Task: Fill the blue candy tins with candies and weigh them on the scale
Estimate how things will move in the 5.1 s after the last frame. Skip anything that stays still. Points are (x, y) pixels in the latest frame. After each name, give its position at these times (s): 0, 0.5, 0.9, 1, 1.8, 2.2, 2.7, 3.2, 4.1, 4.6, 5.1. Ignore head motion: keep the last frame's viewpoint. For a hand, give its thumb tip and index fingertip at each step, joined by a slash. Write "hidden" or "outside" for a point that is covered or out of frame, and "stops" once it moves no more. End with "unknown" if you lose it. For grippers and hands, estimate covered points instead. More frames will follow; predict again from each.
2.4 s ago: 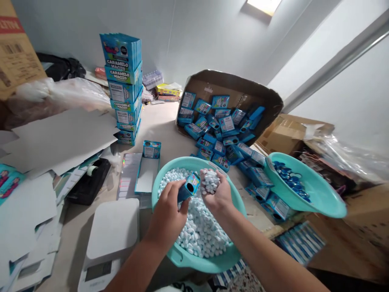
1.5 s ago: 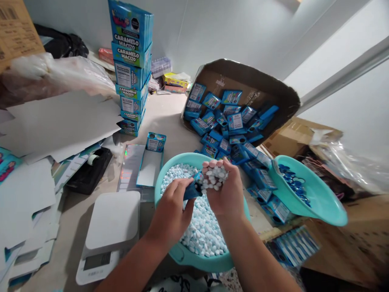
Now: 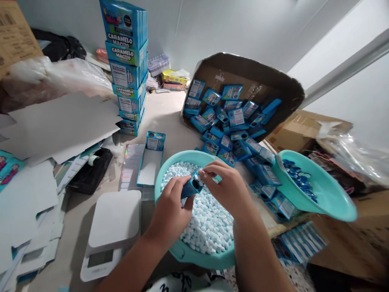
blue candy tin: (191, 187) (190, 188) (189, 188) (190, 188) (193, 185) (189, 186) (190, 187) (163, 199) (115, 215) stops
left hand: (189, 192)/(193, 177) (191, 193)/(193, 178) (191, 194)/(194, 178) (191, 193)/(194, 178) (189, 192)/(192, 178) (191, 192)/(193, 177) (190, 192)/(187, 176) (161, 188)/(151, 168) (50, 256)/(34, 224) outside (200, 261)/(182, 214)
right hand: (198, 171)/(200, 179) (194, 180)/(195, 183) (195, 185)/(195, 184) (195, 182)/(194, 182) (202, 170)/(197, 173) (199, 185)/(192, 188) (212, 158)/(206, 156) (203, 163)/(196, 163) (231, 149)/(233, 148) unknown

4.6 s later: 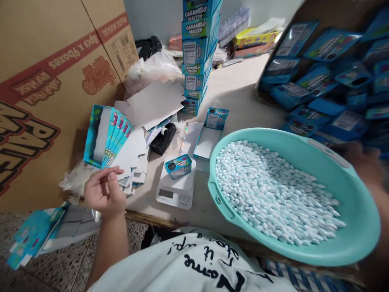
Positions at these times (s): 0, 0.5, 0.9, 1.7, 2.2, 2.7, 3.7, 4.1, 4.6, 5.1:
blue candy tin: hidden (289, 197) (255, 158) (253, 153) (244, 154) (257, 165) (249, 167) (248, 167) (260, 161) (258, 162)
handful of white and blue candies: hidden hidden hidden hidden (297, 155) (326, 142) (297, 147) (297, 146) (299, 151) (293, 145)
left hand: (113, 172)/(107, 171) (254, 215)/(240, 176) (267, 168)/(245, 150) (257, 159)/(233, 139) (252, 161)/(229, 135) (250, 173)/(258, 155) (248, 172)/(265, 151) (250, 173)/(264, 154) (260, 171)/(272, 155) (260, 172)/(265, 156)

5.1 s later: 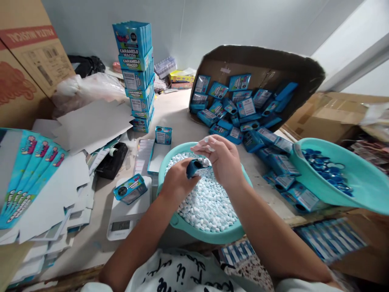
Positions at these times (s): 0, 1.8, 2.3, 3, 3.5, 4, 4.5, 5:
blue candy tin: (195, 168) (192, 162) (192, 161) (194, 164) (194, 166) (192, 166) (192, 167) (194, 165)
handful of white and blue candies: hidden hidden hidden (220, 165) (212, 147) (204, 147) (197, 142) hidden
left hand: (198, 176)/(198, 162) (189, 170)/(187, 156) (190, 167)/(187, 155) (188, 170)/(190, 155) (190, 173)/(194, 158) (190, 173)/(194, 158) (190, 173)/(193, 162) (190, 172)/(193, 158)
right hand: (208, 135)/(201, 145) (204, 153)/(202, 156) (195, 167)/(186, 171) (216, 150)/(218, 155) (213, 125)/(213, 136) (211, 125)/(210, 138) (203, 130)/(196, 144) (200, 151)/(204, 162)

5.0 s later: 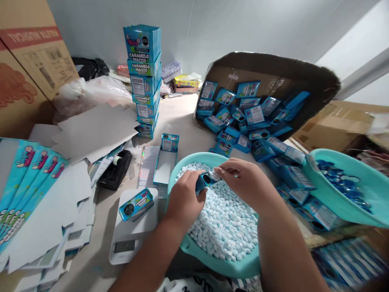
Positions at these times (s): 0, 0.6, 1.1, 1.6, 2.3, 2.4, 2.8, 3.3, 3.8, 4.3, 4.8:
blue candy tin: (206, 180) (207, 179) (204, 180) (201, 175) (213, 166) (214, 166) (219, 166) (219, 168) (211, 173) stops
left hand: (201, 188)/(206, 172) (202, 186)/(205, 171) (200, 187)/(203, 171) (200, 185)/(198, 168) (195, 204)/(197, 208) (194, 203)/(197, 209) (201, 202)/(201, 206) (164, 193)/(167, 190) (131, 212)/(136, 208) (127, 213)/(138, 206) (193, 248)/(209, 237)
right hand: (214, 167)/(218, 177) (213, 164)/(215, 171) (217, 172)/(211, 178) (198, 168)/(199, 161) (207, 161)/(216, 160) (207, 160)/(216, 158) (213, 159)/(221, 158) (211, 161)/(220, 163) (204, 169)/(212, 169) (205, 168)/(213, 168) (207, 165)/(213, 164)

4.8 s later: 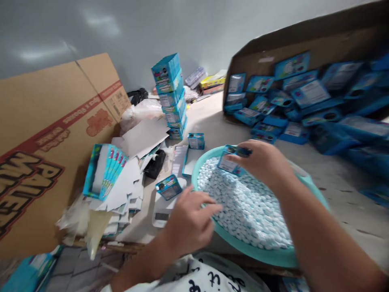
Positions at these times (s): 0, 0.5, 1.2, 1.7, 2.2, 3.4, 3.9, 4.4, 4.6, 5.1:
blue candy tin: (234, 161) (234, 160) (231, 160) (232, 161) (232, 161) hidden hidden (230, 158) (226, 158) (228, 161)
left hand: (205, 212)/(219, 207) (234, 229)/(228, 229) (226, 216)/(232, 219) (153, 181)/(156, 181) (157, 183)/(160, 181) (161, 186)/(161, 183) (152, 174)/(154, 171) (153, 187)/(162, 178) (154, 175)/(161, 170) (159, 171)/(162, 172)

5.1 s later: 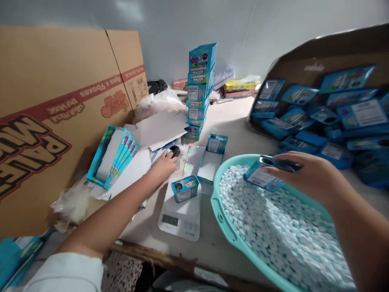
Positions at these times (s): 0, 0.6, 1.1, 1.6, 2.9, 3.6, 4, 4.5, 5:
blue candy tin: (185, 189) (185, 189) (190, 177) (194, 166) (217, 149) stops
blue candy tin: (267, 174) (269, 174) (292, 168) (295, 170) (298, 168) (187, 184) stops
left hand: (171, 169)/(174, 170) (174, 165)/(176, 166) (230, 207)/(229, 176) (191, 169)/(202, 159) (264, 169)/(268, 131) (194, 192)/(184, 174) (171, 189)/(160, 155) (169, 181)/(160, 157) (171, 178)/(169, 164)
right hand: (257, 164)/(270, 163) (261, 167)/(271, 163) (280, 159)/(291, 155) (281, 162)/(293, 164) (283, 164)/(281, 158) (241, 204)/(235, 182) (239, 200)/(233, 189) (236, 184)/(237, 185) unknown

